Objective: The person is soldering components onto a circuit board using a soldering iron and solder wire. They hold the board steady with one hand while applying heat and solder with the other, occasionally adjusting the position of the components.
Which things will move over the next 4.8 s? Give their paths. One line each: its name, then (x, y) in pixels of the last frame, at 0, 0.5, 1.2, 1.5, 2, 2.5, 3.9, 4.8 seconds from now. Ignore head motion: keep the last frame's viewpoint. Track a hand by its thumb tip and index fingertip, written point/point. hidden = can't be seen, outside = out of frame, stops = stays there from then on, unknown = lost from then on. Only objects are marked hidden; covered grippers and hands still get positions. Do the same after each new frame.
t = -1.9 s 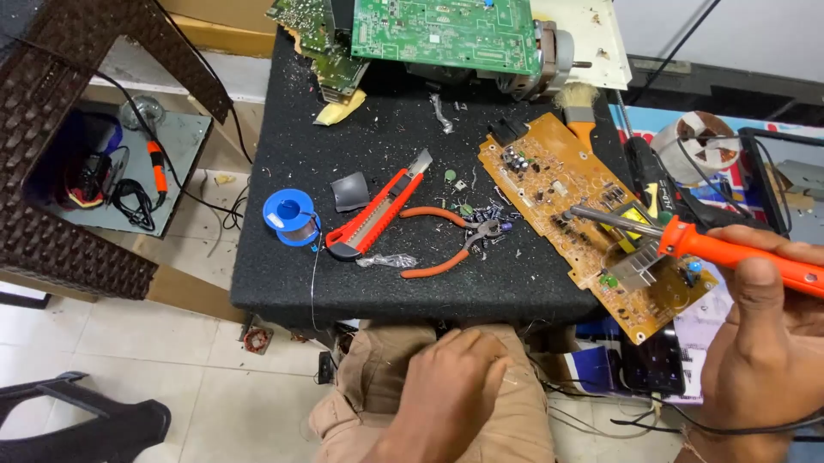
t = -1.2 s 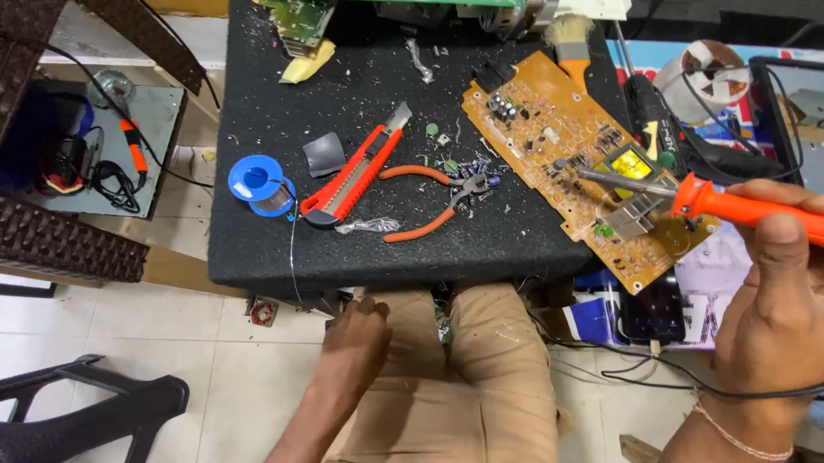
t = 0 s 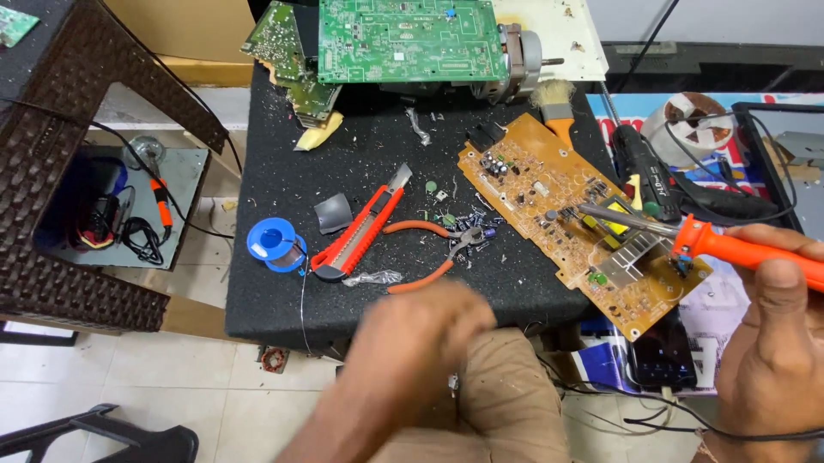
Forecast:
orange soldering iron: (726, 248) (726, 251) (729, 249) (721, 251) (739, 255) (745, 245) (702, 231) (714, 244)
orange-handled cutting pliers: (448, 247) (448, 247) (448, 247) (448, 247) (448, 268) (463, 256) stops
left hand: (478, 317)/(478, 326) (465, 241)/(447, 214) (425, 176)/(429, 180) (456, 222)/(430, 222) (446, 246)/(442, 226) (482, 194)/(494, 202) (433, 191)/(449, 186) (442, 216)/(460, 230)
right hand: (787, 269)/(795, 250) (780, 265)/(803, 252) (790, 263)/(804, 247) (780, 265)/(795, 249) (789, 267)/(813, 253) (788, 252)/outside (744, 240)/(773, 228) (756, 253)/(785, 241)

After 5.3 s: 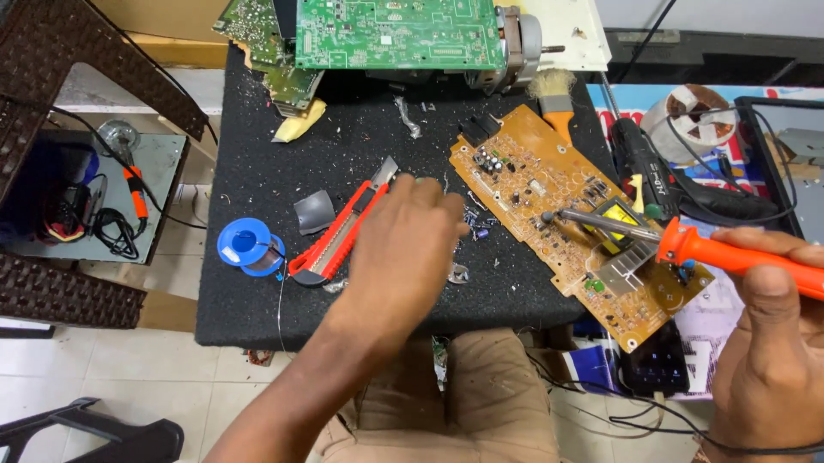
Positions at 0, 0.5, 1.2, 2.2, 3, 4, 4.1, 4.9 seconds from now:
orange soldering iron: (716, 255) (723, 256) (721, 254) (742, 261) (724, 254) (722, 260) (723, 261) (688, 233)
tiny wire-lead component: hidden (473, 216) (469, 217) (486, 216) (478, 235) (485, 239) (483, 240) (524, 159)
left hand: (463, 231)/(448, 224) (465, 215)/(471, 221) (454, 228)/(467, 228) (482, 226)/(477, 226) (476, 239)/(490, 240) (486, 250)/(498, 240) (482, 250)/(494, 238) (518, 164)/(523, 160)
right hand: (775, 269)/(792, 253) (779, 269)/(801, 256) (774, 266)/(804, 254) (793, 275)/outside (793, 268)/(800, 256) (786, 270)/(801, 260) (788, 271)/(803, 261) (711, 230)/(761, 227)

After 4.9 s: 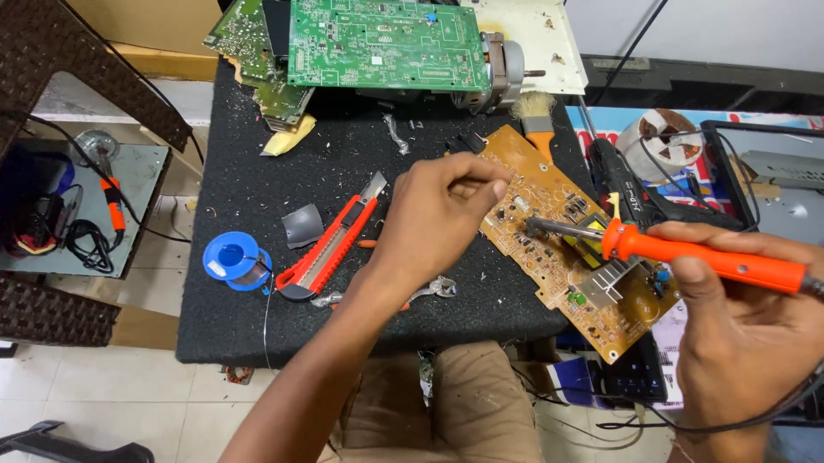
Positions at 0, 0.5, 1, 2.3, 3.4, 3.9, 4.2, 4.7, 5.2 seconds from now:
orange soldering iron: (663, 251) (626, 242) (610, 241) (609, 243) (610, 235) (612, 241) (611, 244) stops
tiny wire-lead component: (510, 179) (514, 188) (506, 197) (507, 202) stops
left hand: (504, 184)/(509, 179) (509, 189)/(514, 186) (498, 196)/(510, 188) (497, 204)/(506, 198) (506, 201)/(503, 207) stops
right hand: (684, 247)/(728, 245) (641, 241)/(688, 231) (619, 233)/(663, 227) (624, 229)/(664, 232) (623, 223)/(663, 224) (627, 234)/(673, 234) (624, 236)/(669, 235) (622, 243)/(666, 239) (625, 232)/(662, 234)

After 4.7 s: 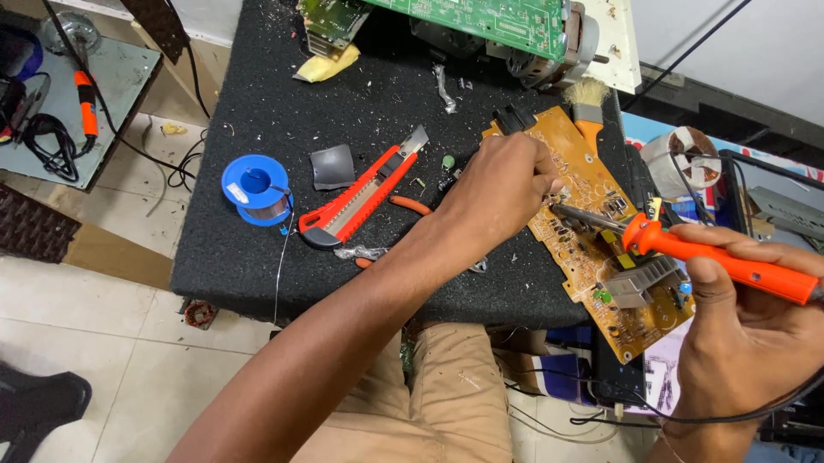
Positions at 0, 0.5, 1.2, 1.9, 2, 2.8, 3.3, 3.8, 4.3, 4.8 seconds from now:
left hand: (559, 184)/(555, 191) (559, 185)/(553, 193) (558, 185)/(552, 193) (559, 186)/(551, 194) (558, 185)/(550, 194) (561, 186)/(555, 193) (556, 187)/(549, 205) (552, 186)/(548, 198) (543, 184)/(546, 206) (537, 185)/(543, 209)
right hand: (699, 247)/(746, 252) (702, 237)/(747, 245) (697, 235)/(745, 245) (692, 222)/(735, 229) (693, 224)/(739, 234) (711, 225)/(753, 231) (700, 229)/(745, 234) (698, 229)/(747, 236) stops

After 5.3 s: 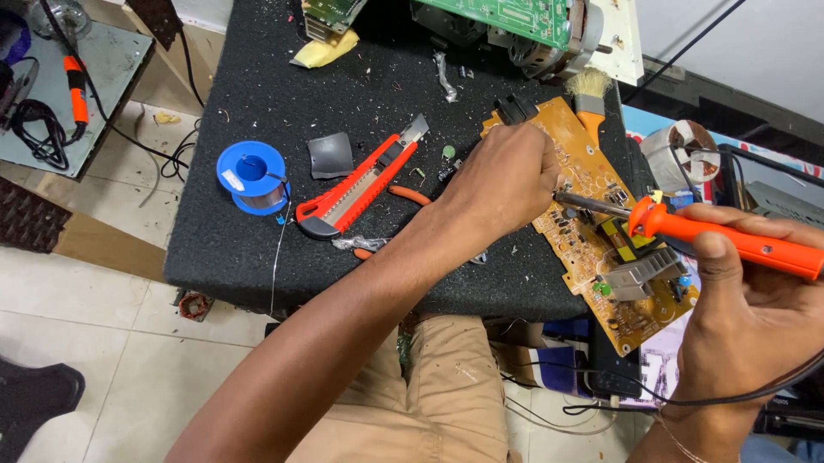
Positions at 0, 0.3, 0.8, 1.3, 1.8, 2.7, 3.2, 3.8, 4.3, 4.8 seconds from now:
orange soldering iron: (682, 228) (684, 228) (686, 229) (699, 230) (695, 240) (730, 262) (727, 303) (706, 367) (688, 383) (685, 392)
left hand: (536, 177)/(546, 199) (541, 177)/(546, 200) (540, 175)/(545, 197) (542, 178)/(548, 197) (545, 177)/(547, 199) (543, 178)/(547, 199) (547, 174)/(544, 204) (563, 177)/(552, 198) (569, 178)/(563, 186) (570, 178)/(562, 187)
right hand: (709, 222)/(752, 225) (708, 224)/(753, 228) (711, 223)/(749, 226) (732, 226)/(767, 231) (724, 240)/(766, 242) (770, 272)/(800, 272) (778, 308)/(800, 316) (748, 381)/(782, 383) (713, 420)/(759, 392) (711, 428)/(753, 403)

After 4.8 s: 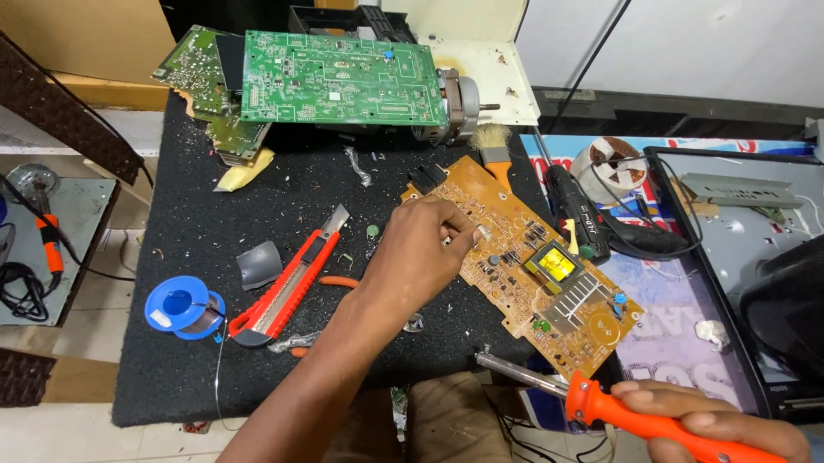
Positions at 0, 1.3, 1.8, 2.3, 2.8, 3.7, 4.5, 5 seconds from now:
orange soldering iron: (631, 418) (620, 422) (618, 423) (620, 422) (620, 440) outside outside outside
left hand: (474, 234)/(470, 243) (475, 235)/(471, 244) (477, 237)/(473, 235) (470, 227)/(470, 239) (462, 207)/(465, 210) outside (428, 293)/(413, 269) (416, 280)/(419, 260)
right hand: (667, 451)/(688, 418) (653, 455)/(682, 424) (654, 454)/(675, 423) (648, 457)/(681, 425) (653, 461)/(677, 438) outside outside outside

